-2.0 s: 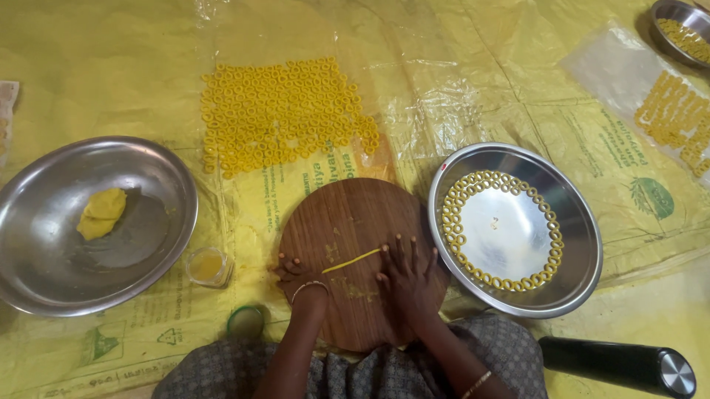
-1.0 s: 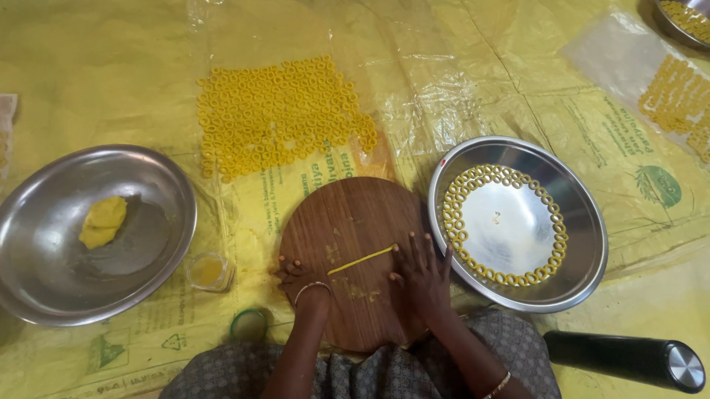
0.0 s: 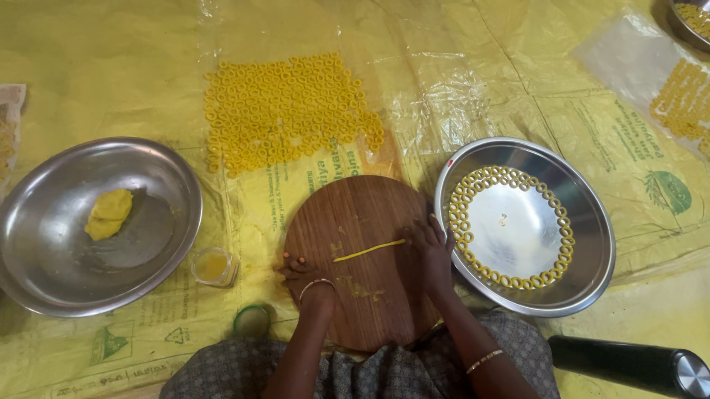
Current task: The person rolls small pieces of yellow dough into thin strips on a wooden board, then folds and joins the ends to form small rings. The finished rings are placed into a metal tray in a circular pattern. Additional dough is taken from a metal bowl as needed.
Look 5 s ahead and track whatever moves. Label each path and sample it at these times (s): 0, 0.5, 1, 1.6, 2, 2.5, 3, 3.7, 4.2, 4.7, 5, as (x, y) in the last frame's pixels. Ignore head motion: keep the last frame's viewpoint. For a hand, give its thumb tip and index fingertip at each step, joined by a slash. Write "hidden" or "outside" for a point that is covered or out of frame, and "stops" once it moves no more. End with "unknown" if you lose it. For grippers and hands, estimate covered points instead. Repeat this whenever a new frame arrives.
yellow dough strip: (372, 248) (365, 244) (367, 244) (373, 251) (376, 247) (382, 251) (385, 240) (377, 248) (381, 242) stops
left hand: (329, 309)/(298, 262) (330, 310)/(299, 263) (329, 308)/(302, 269) (330, 308)/(301, 269) (331, 311)/(301, 268) (328, 311)/(300, 272) (326, 305)/(294, 265) (350, 258)/(352, 244) (367, 249)/(362, 250) stops
right hand: (409, 244)/(407, 230) (383, 256)/(387, 227) (388, 256)/(397, 226) (397, 268)/(410, 240) (401, 261)/(412, 233) (411, 267)/(421, 242) (428, 243)/(421, 223) (401, 247)/(396, 237) (378, 262)/(379, 253) (383, 262)/(376, 257) (389, 253)/(382, 249)

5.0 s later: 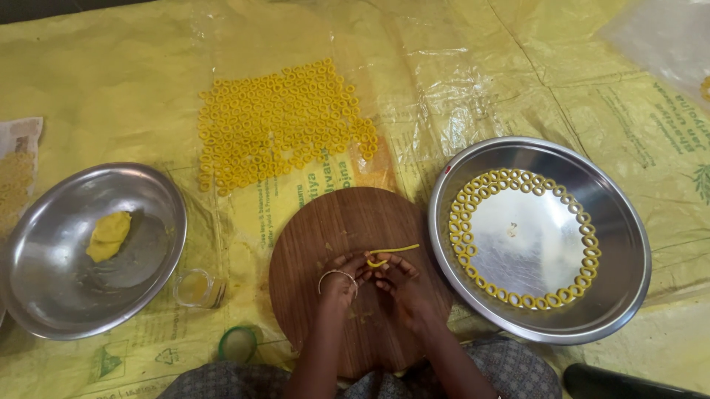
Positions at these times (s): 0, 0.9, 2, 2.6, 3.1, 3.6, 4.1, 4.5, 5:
yellow dough strip: (382, 250) (386, 251) (376, 256) (374, 261) (370, 260) (369, 264) stops
yellow dough ring: hidden hidden hidden (355, 271) (341, 269) (345, 269) (354, 260) (361, 259) (360, 265)
left hand: (365, 254)/(365, 254) (370, 252)/(368, 254) (365, 260)/(361, 257) (355, 266)/(352, 262) (339, 265)/(343, 260) (346, 264)/(346, 262) (351, 259)/(348, 256) (357, 257)/(356, 252) (356, 256)/(356, 256)
right hand: (383, 263)/(377, 258) (382, 262)/(375, 253) (376, 269)/(368, 252) (371, 275)/(364, 263) (373, 264)/(367, 256) (364, 265)/(363, 259) (359, 259)/(357, 254) (367, 254)/(363, 253) (367, 258)/(363, 257)

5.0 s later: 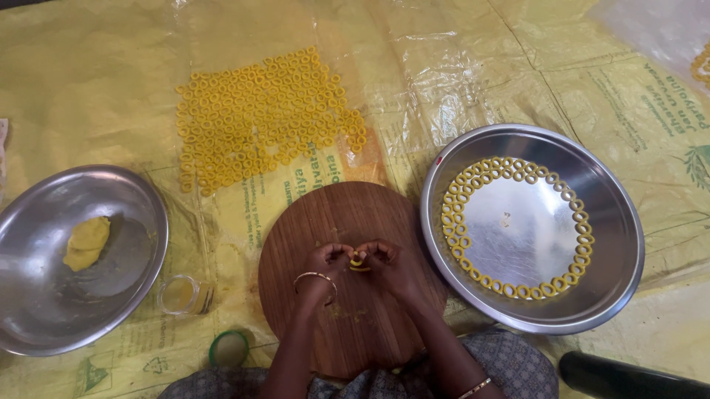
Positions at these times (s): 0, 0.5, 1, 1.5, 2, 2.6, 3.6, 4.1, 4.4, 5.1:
yellow dough strip: (363, 269) (363, 269) (363, 269) (363, 269) (363, 269) (363, 269) (363, 269) (363, 269) (363, 269) (376, 263)
yellow dough ring: (356, 260) (356, 261) (357, 262) (359, 258) (361, 259) (358, 252) (359, 251) (360, 251) (355, 250) (298, 264)
left hand: (352, 252)/(352, 252) (353, 251)/(352, 253) (353, 252)/(353, 250) (356, 256)/(354, 253) (355, 250)/(357, 249) (352, 250)/(349, 242) (357, 249)/(352, 239) (354, 247)/(353, 240) (352, 247)/(348, 241) (291, 259)/(289, 249)
right hand: (363, 254)/(359, 253) (362, 253)/(357, 252) (363, 252)/(362, 246) (364, 251)/(363, 245) (365, 251)/(364, 244) (371, 247)/(363, 246) (368, 247)/(363, 246) (369, 248)/(363, 247) (368, 248)/(360, 246) (408, 246)/(402, 240)

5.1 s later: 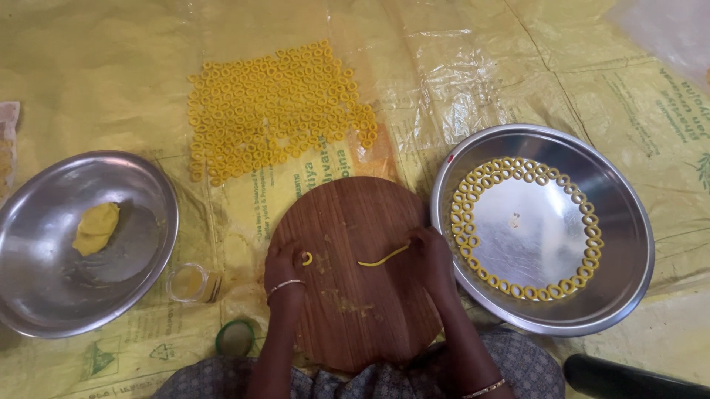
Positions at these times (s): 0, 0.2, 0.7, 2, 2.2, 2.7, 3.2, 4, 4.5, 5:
yellow dough strip: (385, 259) (385, 260) (364, 266) (372, 238) (372, 237) (370, 236) (367, 252) (367, 261) (367, 267) (367, 267)
left hand: (298, 253)/(297, 243) (328, 280)/(334, 267) (359, 275)/(361, 274) (366, 234)/(363, 228) (365, 234)/(367, 229) (368, 235)/(366, 231) (367, 247)/(362, 239) (351, 242)/(350, 237) (358, 241)/(358, 241) (362, 245)/(364, 249)
right hand: (415, 244)/(410, 237) (410, 253)/(407, 240) (368, 272)/(367, 261) (382, 242)/(376, 236) (381, 241)/(376, 235) (377, 240)/(374, 234) (374, 249)/(369, 237) (383, 249)/(378, 245) (379, 243)/(375, 240) (374, 249)/(372, 245)

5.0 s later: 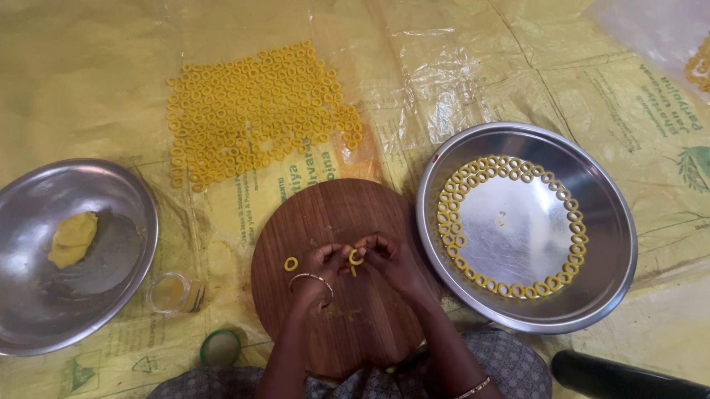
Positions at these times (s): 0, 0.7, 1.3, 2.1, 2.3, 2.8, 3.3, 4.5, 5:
left hand: (349, 248)/(351, 252) (349, 248)/(351, 249) (353, 250)/(355, 253) (351, 249)/(355, 254) (351, 252)/(349, 251) (355, 257)/(352, 253) (356, 256)/(352, 248) (358, 262)/(351, 252) (352, 256)/(352, 254)

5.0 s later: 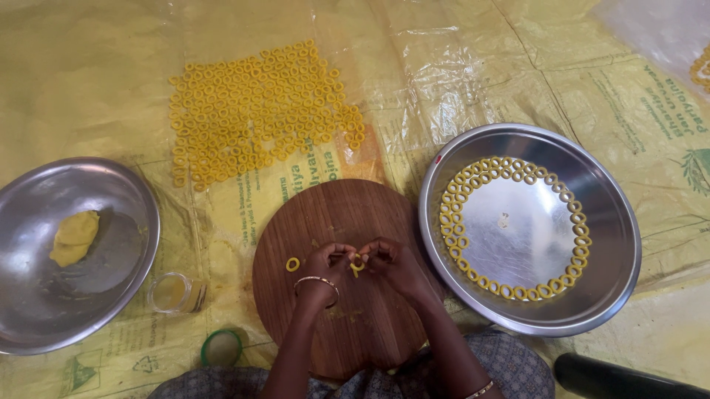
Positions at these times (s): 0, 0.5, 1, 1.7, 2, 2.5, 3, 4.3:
yellow dough ring: (357, 263) (359, 263) (359, 262) (367, 251) (371, 252) (369, 250) (364, 244) (366, 242)
left hand: (352, 256)/(352, 254) (354, 255)/(353, 252) (353, 254)/(353, 249) (357, 252)/(357, 244) (362, 257)/(360, 247) (365, 255)/(362, 244) (358, 246)/(357, 235) (357, 248)/(357, 236)
right hand: (365, 257)/(361, 255) (365, 256)/(360, 252) (368, 251)/(361, 251) (374, 246)/(367, 243) (374, 248)/(368, 243) (375, 244)/(368, 237) stops

